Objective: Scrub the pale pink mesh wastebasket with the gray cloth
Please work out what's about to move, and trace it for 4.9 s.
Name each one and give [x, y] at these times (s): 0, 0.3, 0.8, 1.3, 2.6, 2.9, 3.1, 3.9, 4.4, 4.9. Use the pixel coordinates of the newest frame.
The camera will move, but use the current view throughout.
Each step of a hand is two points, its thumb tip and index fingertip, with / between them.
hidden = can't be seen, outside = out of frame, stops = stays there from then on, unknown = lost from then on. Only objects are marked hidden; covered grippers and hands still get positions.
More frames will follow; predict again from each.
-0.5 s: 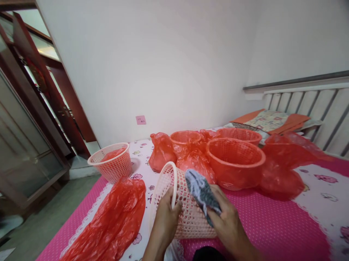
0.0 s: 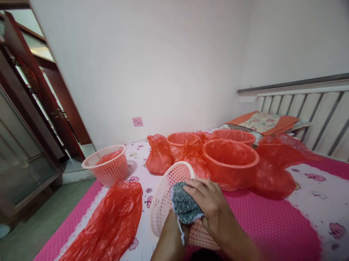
pale pink mesh wastebasket: [188, 208] [192, 209] [194, 210] [182, 208] [186, 197] [190, 199] [180, 196] [188, 211] [187, 217] [187, 213]
gray scrubbing cloth: [186, 203] [192, 177] [192, 171] [189, 192] [197, 203] [183, 223] [201, 217] [178, 210] [186, 191] [209, 192]
right hand: [196, 204]/[181, 190] [197, 176]/[185, 170] [199, 175]/[188, 167] [204, 201]/[187, 185] [214, 216]/[196, 195] [201, 244]/[180, 218] [206, 218]/[199, 201] [188, 226]/[181, 196] [198, 202]/[189, 185] [216, 202]/[211, 193]

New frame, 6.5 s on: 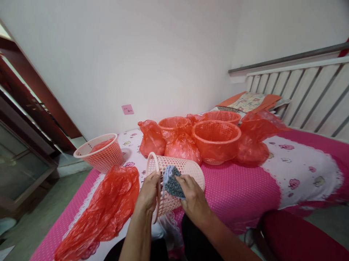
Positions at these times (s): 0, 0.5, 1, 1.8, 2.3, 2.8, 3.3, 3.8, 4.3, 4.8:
pale pink mesh wastebasket: [173, 183] [175, 182] [176, 184] [185, 180] [181, 186] [182, 185] [178, 183] [178, 186] [182, 183] [186, 179]
gray scrubbing cloth: [173, 181] [198, 173] [174, 187] [176, 182] [171, 182] [171, 182] [197, 172] [201, 176] [175, 190] [177, 187]
left hand: [165, 171]/[166, 176] [164, 178]/[163, 171] [160, 168]/[159, 165] [169, 175]/[173, 175] [165, 166]/[169, 172] [167, 170]/[169, 175] [166, 174]/[164, 176] [157, 169]/[159, 173] unknown
right hand: [186, 193]/[172, 177] [201, 180]/[198, 176] [187, 200]/[171, 183] [187, 184]/[174, 172] [182, 191]/[170, 174] [184, 192]/[171, 174] [201, 178]/[200, 171] [202, 180]/[202, 176] [187, 197]/[171, 185] [187, 191]/[173, 177]

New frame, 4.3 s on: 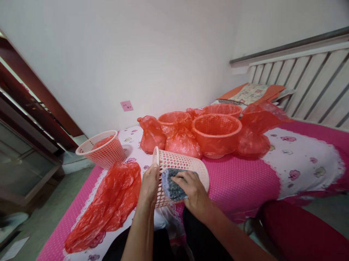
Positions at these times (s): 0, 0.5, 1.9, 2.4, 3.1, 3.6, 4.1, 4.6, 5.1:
pale pink mesh wastebasket: [181, 176] [185, 173] [184, 178] [182, 179] [181, 179] [184, 177] [184, 177] [182, 181] [182, 186]
gray scrubbing cloth: [174, 184] [176, 181] [210, 173] [213, 177] [195, 172] [174, 186] [176, 172] [174, 160] [171, 181]
right hand: [186, 190]/[171, 179] [186, 184]/[172, 171] [213, 171]/[209, 166] [218, 174]/[213, 169] [203, 178]/[193, 169] [174, 190]/[162, 181] [169, 176]/[163, 168] [178, 160]/[169, 154] [170, 188]/[164, 169]

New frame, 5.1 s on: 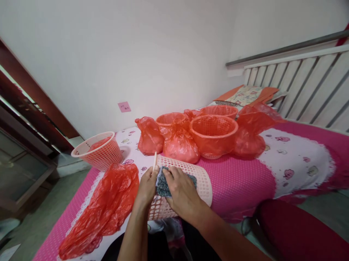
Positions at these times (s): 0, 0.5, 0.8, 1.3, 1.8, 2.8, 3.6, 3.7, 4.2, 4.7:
pale pink mesh wastebasket: [180, 187] [177, 177] [176, 177] [177, 177] [179, 176] [182, 175] [181, 176] [180, 177] [181, 178] [182, 180]
gray scrubbing cloth: [169, 182] [174, 174] [195, 169] [206, 178] [179, 177] [178, 164] [203, 164] [205, 165] [208, 174] [204, 172]
right hand: [169, 190]/[162, 171] [184, 180]/[174, 167] [199, 172]/[197, 167] [207, 175]/[205, 170] [188, 182]/[177, 170] [186, 168]/[173, 155] [205, 167]/[203, 162] [205, 169]/[205, 164] [207, 174]/[205, 171] [208, 176]/[201, 170]

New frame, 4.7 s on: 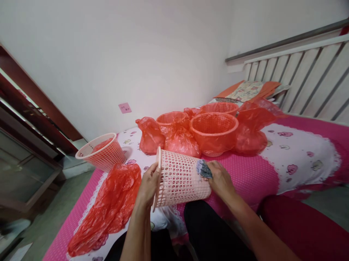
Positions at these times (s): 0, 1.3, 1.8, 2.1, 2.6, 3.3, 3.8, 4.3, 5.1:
pale pink mesh wastebasket: [182, 178] [187, 178] [185, 178] [186, 178] [183, 181] [184, 175] [186, 177] [191, 175] [188, 179]
gray scrubbing cloth: [204, 170] [176, 167] [191, 159] [207, 162] [210, 168] [197, 171] [182, 185] [187, 181] [200, 165]
left hand: [164, 167]/[165, 162] [164, 164]/[169, 173] [164, 164]/[170, 172] [165, 164]/[170, 174] [158, 168]/[161, 171] [166, 169]/[168, 171] [164, 166]/[166, 176] [175, 172]/[176, 181] [167, 186]/[167, 190]
right hand: [209, 173]/[202, 168] [180, 166]/[171, 157] [199, 162]/[192, 156] [210, 165]/[208, 161] [211, 170]/[210, 167] [203, 176]/[195, 165] [190, 188]/[175, 178] [191, 181]/[177, 172] [208, 169]/[201, 162]

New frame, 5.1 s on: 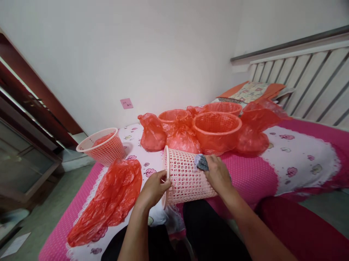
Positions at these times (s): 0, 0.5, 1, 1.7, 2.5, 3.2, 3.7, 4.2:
gray scrubbing cloth: [202, 163] [210, 163] [210, 165] [183, 178] [177, 158] [206, 159] [208, 171] [181, 173]
left hand: [169, 182]/[169, 186] [172, 170]/[171, 165] [168, 166]/[169, 162] [169, 167]/[171, 161] [166, 166]/[167, 161] [167, 170]/[168, 166] [165, 164]/[168, 162] [164, 165]/[168, 163]
right hand: [210, 167]/[203, 160] [213, 166]/[212, 161] [215, 168]/[211, 164] [180, 181]/[170, 176] [176, 158]/[169, 154] [211, 162]/[206, 159] [216, 176]/[207, 167] [176, 174]/[167, 169]

